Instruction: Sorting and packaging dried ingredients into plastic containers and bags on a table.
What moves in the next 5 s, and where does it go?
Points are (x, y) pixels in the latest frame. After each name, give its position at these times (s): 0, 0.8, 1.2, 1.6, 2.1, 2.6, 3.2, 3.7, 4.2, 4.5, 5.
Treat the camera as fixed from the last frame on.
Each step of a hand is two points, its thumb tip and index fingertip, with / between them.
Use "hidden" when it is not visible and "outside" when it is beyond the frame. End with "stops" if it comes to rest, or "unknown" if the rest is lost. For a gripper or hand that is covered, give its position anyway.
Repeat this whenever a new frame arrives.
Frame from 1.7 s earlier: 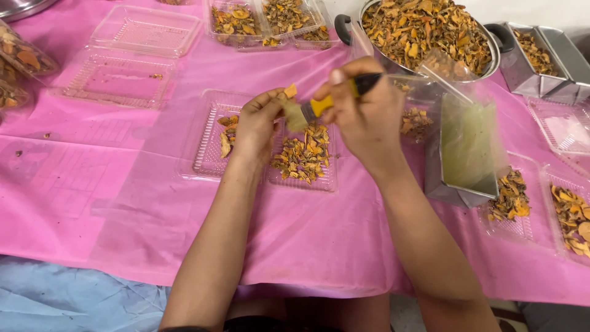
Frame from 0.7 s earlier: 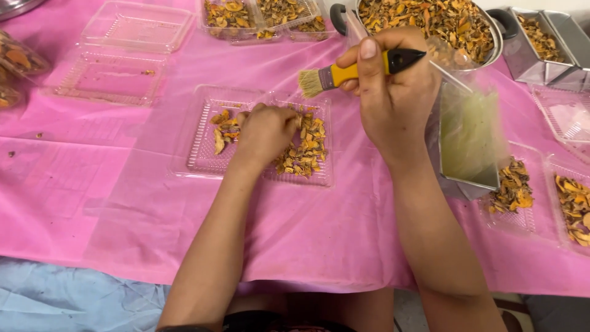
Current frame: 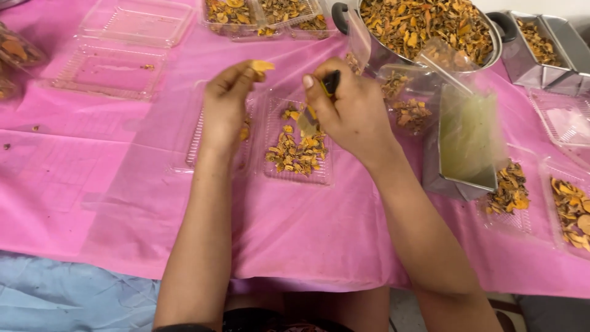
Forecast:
yellow and black paintbrush: (319, 100) (348, 85) (322, 101) (330, 87) (343, 82) (337, 81) (363, 73) (353, 69) (321, 100) (343, 81) (333, 86)
dried orange root slice: hidden hidden hidden hidden hidden hidden hidden (302, 96) (270, 67) hidden hidden
left hand: (253, 76)/(264, 73) (278, 134)/(281, 138) (278, 89)/(286, 91) (238, 92)/(246, 99) (297, 132)/(274, 137) (285, 93)/(288, 89) (296, 126)/(281, 125) (300, 106)/(297, 120) (265, 83)/(265, 80) (256, 129)/(260, 117) (288, 110)/(286, 121)
right hand: (308, 81)/(318, 82) (357, 50)/(362, 60) (326, 72)/(329, 73) (334, 63)/(338, 65) (354, 52)/(355, 59) (345, 56)/(346, 60) (382, 37)/(380, 47) (368, 49)/(363, 52) (325, 70)/(329, 73) (356, 51)/(358, 60) (342, 59)/(345, 65)

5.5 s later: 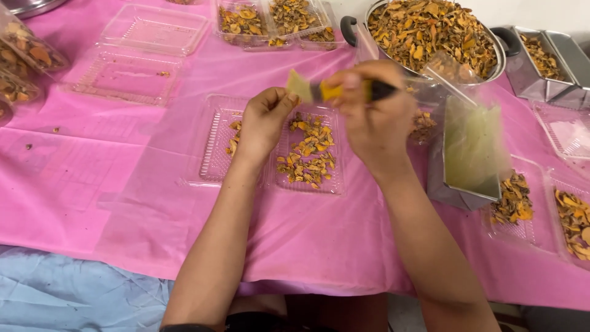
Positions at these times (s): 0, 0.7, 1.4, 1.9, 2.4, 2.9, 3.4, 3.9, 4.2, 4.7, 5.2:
yellow and black paintbrush: (334, 90) (374, 79) (363, 85) (328, 110) (326, 104) (370, 86) (374, 84) (340, 92) (326, 97) (366, 91) (343, 110)
dried orange root slice: hidden hidden hidden (292, 93) (246, 71) hidden hidden hidden hidden hidden hidden
left hand: (295, 97)/(298, 104) (316, 149)/(298, 141) (315, 136)/(310, 138) (289, 97)/(293, 90) (247, 78)/(251, 78) (284, 122)/(283, 114) (287, 143)/(295, 143) (293, 102)/(294, 115) (282, 93)/(285, 101) (283, 144)/(284, 133) (301, 132)/(296, 141)
right hand: (352, 77)/(351, 75) (396, 53)/(393, 62) (377, 63)/(374, 69) (319, 92)/(328, 88) (332, 79)/(334, 87) (388, 53)/(388, 63) (390, 53)/(391, 63) (355, 72)/(355, 74) (338, 81)/(332, 86) (383, 61)/(383, 70) (343, 81)/(350, 80)

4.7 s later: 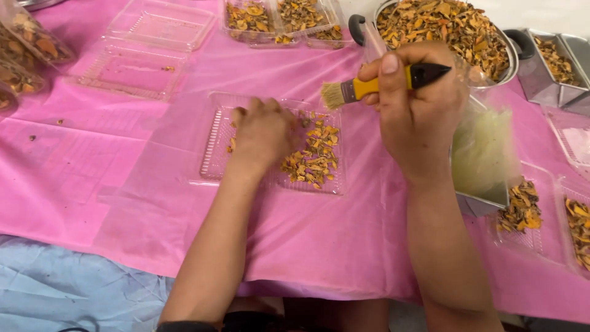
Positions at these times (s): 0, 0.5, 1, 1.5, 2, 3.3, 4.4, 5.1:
yellow and black paintbrush: (372, 86) (348, 105) (327, 117) (362, 101) (354, 89) (355, 93) (370, 92) (361, 81)
dried orange root slice: hidden (311, 123) (295, 104) hidden hidden hidden hidden hidden
dried orange root slice: hidden hidden hidden hidden hidden hidden (321, 135) (307, 104)
left hand: (286, 140)/(287, 128) (305, 128)/(299, 137) (288, 93)/(296, 110) (308, 160)/(298, 143) (312, 113)/(313, 115) (244, 111)/(249, 110) (322, 138)/(308, 148) (303, 97)/(309, 96)
right hand: (392, 54)/(392, 64) (349, 75)/(357, 74) (337, 81)/(336, 92) (381, 62)/(379, 72) (375, 64)/(370, 68) (367, 59)/(368, 68) (385, 52)/(388, 63) (385, 57)/(381, 63)

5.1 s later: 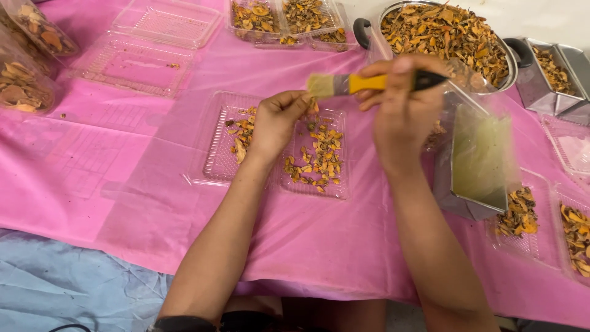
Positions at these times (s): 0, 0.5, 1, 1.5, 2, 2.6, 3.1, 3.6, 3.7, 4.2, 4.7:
yellow and black paintbrush: (371, 83) (360, 96) (402, 85) (397, 86) (390, 85) (347, 102) (378, 89) (368, 86) (339, 113) (360, 100) (378, 97)
dried orange root slice: (313, 105) (276, 80) hidden hidden hidden hidden hidden hidden hidden hidden hidden
dried orange root slice: hidden hidden hidden hidden (326, 118) (270, 77) hidden hidden hidden hidden hidden
dried orange root slice: hidden hidden hidden hidden hidden hidden hidden (305, 109) (296, 97) hidden hidden
left hand: (309, 98)/(314, 98) (275, 87)/(273, 89) (323, 163)/(317, 145) (328, 155)/(311, 146) (320, 109)/(327, 115) (261, 80)/(268, 84) (313, 158)/(306, 146) (306, 106)/(306, 93) (296, 104)/(291, 82) (265, 121)/(265, 100) (290, 157)/(293, 159)
right hand: (396, 61)/(391, 67) (383, 61)/(375, 72) (441, 48)/(433, 54) (428, 48)/(419, 58) (419, 53)/(410, 60) (357, 76)/(354, 86) (396, 61)/(392, 66) (390, 68)/(384, 71) (356, 75)/(355, 83) (376, 69)/(369, 79) (397, 65)/(392, 74)

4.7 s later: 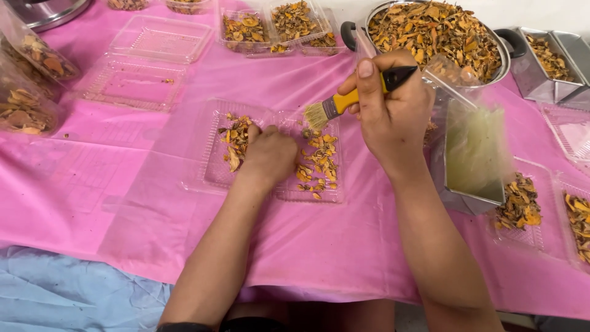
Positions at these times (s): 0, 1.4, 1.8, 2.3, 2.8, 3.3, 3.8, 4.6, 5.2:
yellow and black paintbrush: (350, 98) (340, 99) (341, 100) (329, 109) (368, 89) (363, 92) (363, 93) (325, 115) (396, 84)
dried orange root slice: hidden hidden hidden hidden hidden (313, 127) (308, 127) (270, 88) hidden
left hand: (282, 162)/(286, 164) (303, 167)/(300, 168) (301, 111)/(305, 117) (261, 107)/(260, 108) (328, 166)/(321, 154) (305, 133)/(308, 136) (304, 133)/(306, 117) (268, 93)/(268, 78) (312, 161)/(314, 148)
right hand: (363, 66)/(363, 75) (355, 70)/(353, 77) (359, 74)/(355, 80) (338, 76)/(337, 86) (391, 52)/(387, 62) (381, 57)/(380, 64) (380, 56)/(381, 65) (333, 84)/(333, 93) (436, 46)/(429, 54)

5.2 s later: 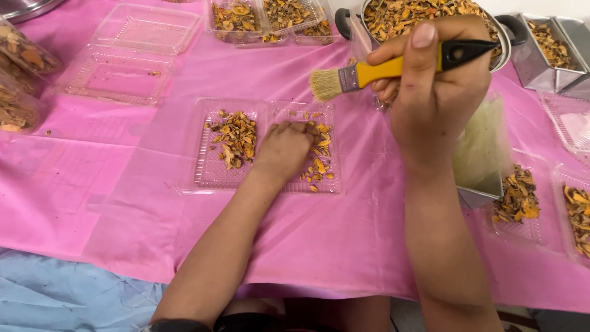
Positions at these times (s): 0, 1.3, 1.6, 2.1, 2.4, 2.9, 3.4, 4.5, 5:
yellow and black paintbrush: (385, 69) (350, 81) (349, 83) (320, 98) (323, 84) (448, 66) (477, 58) (371, 123) (370, 131)
dried orange root slice: hidden hidden hidden (286, 96) (273, 95) hidden hidden hidden hidden
left hand: (306, 153)/(308, 140) (291, 142)/(281, 118) (308, 158)/(302, 154) (283, 102)/(286, 90) (274, 96)/(276, 84) (296, 134)/(302, 125) (293, 108)/(302, 104) (288, 152)/(281, 125) (316, 155)/(320, 147)
right hand: (427, 26)/(421, 36) (366, 44)/(367, 52) (366, 43)/(369, 53) (339, 61)/(335, 64) (337, 66)/(337, 65) (517, 10)/(497, 25) (551, 33)/(516, 45) (394, 107)/(378, 121) (388, 110)/(373, 124)

